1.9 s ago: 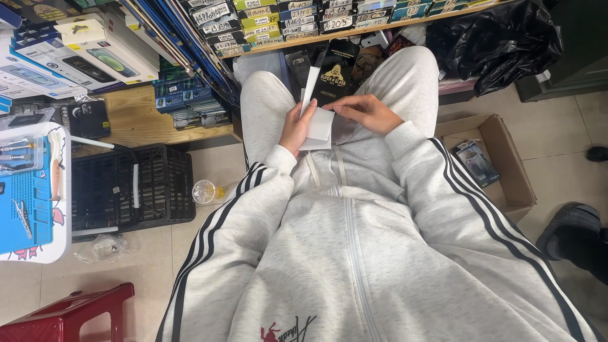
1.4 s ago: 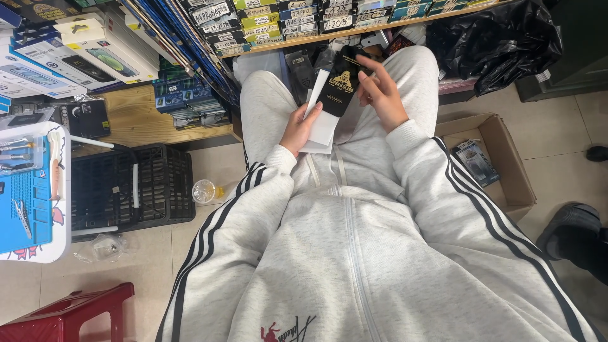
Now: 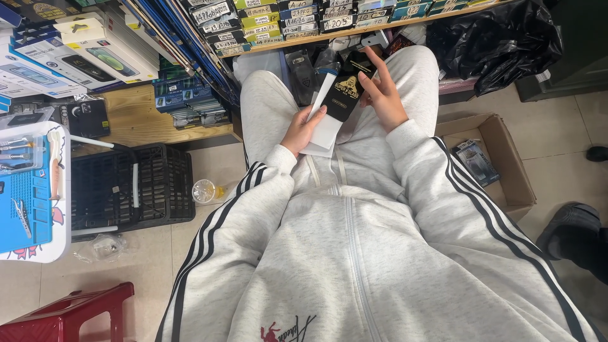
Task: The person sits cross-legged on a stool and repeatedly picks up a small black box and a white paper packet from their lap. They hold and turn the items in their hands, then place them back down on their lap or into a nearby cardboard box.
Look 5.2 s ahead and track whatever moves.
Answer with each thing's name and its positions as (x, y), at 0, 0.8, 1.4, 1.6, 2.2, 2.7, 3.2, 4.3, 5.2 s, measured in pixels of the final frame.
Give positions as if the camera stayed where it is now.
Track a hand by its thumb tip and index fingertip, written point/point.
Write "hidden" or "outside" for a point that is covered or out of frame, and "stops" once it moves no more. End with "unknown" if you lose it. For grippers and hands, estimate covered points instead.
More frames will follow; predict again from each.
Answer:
black screen protector with gold logo: (347, 86) (347, 84) (345, 86) (343, 83) (345, 87) (336, 77) (335, 77) (340, 81) (346, 88)
left hand: (329, 107)/(331, 113) (326, 105)/(329, 112) (324, 107)/(326, 116) (324, 103)/(328, 111) (327, 105)/(329, 114) (318, 102)/(323, 106) (316, 101)/(320, 101) (323, 103)/(326, 111) (325, 109)/(330, 114)
right hand: (361, 75)/(367, 50) (337, 100)/(328, 90) (347, 89)/(347, 59) (333, 103)/(325, 81) (355, 79)/(347, 63) (339, 102)/(328, 88) (339, 101)/(329, 106) (331, 112)/(319, 98) (346, 91)/(348, 57)

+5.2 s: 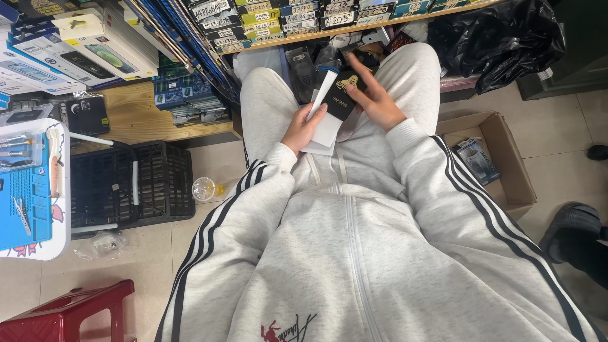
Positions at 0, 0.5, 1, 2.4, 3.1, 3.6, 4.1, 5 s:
right hand: (347, 88)/(349, 54) (333, 104)/(323, 96) (359, 75)/(368, 46) (364, 70)/(359, 55) (338, 106)/(324, 97) (362, 71)/(369, 42) (334, 110)/(326, 87) (352, 81)/(356, 50)

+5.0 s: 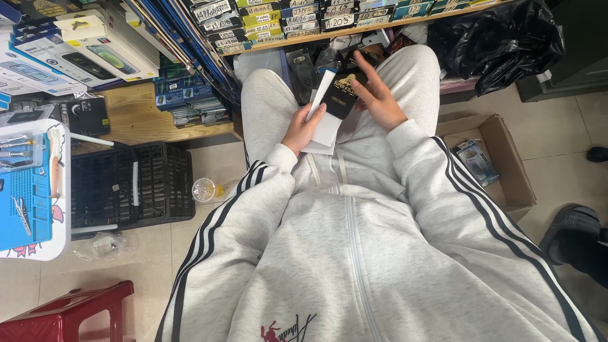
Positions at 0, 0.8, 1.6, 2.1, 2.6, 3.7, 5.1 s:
black screen protector with gold logo: (346, 85) (338, 76) (350, 82) (347, 88) (376, 59) (357, 77) (343, 83)
right hand: (352, 82)/(356, 52) (346, 87)/(334, 96) (349, 84)/(349, 80) (346, 86)/(344, 85) (375, 66)/(379, 58) (364, 77)/(371, 53) (349, 93)/(346, 73)

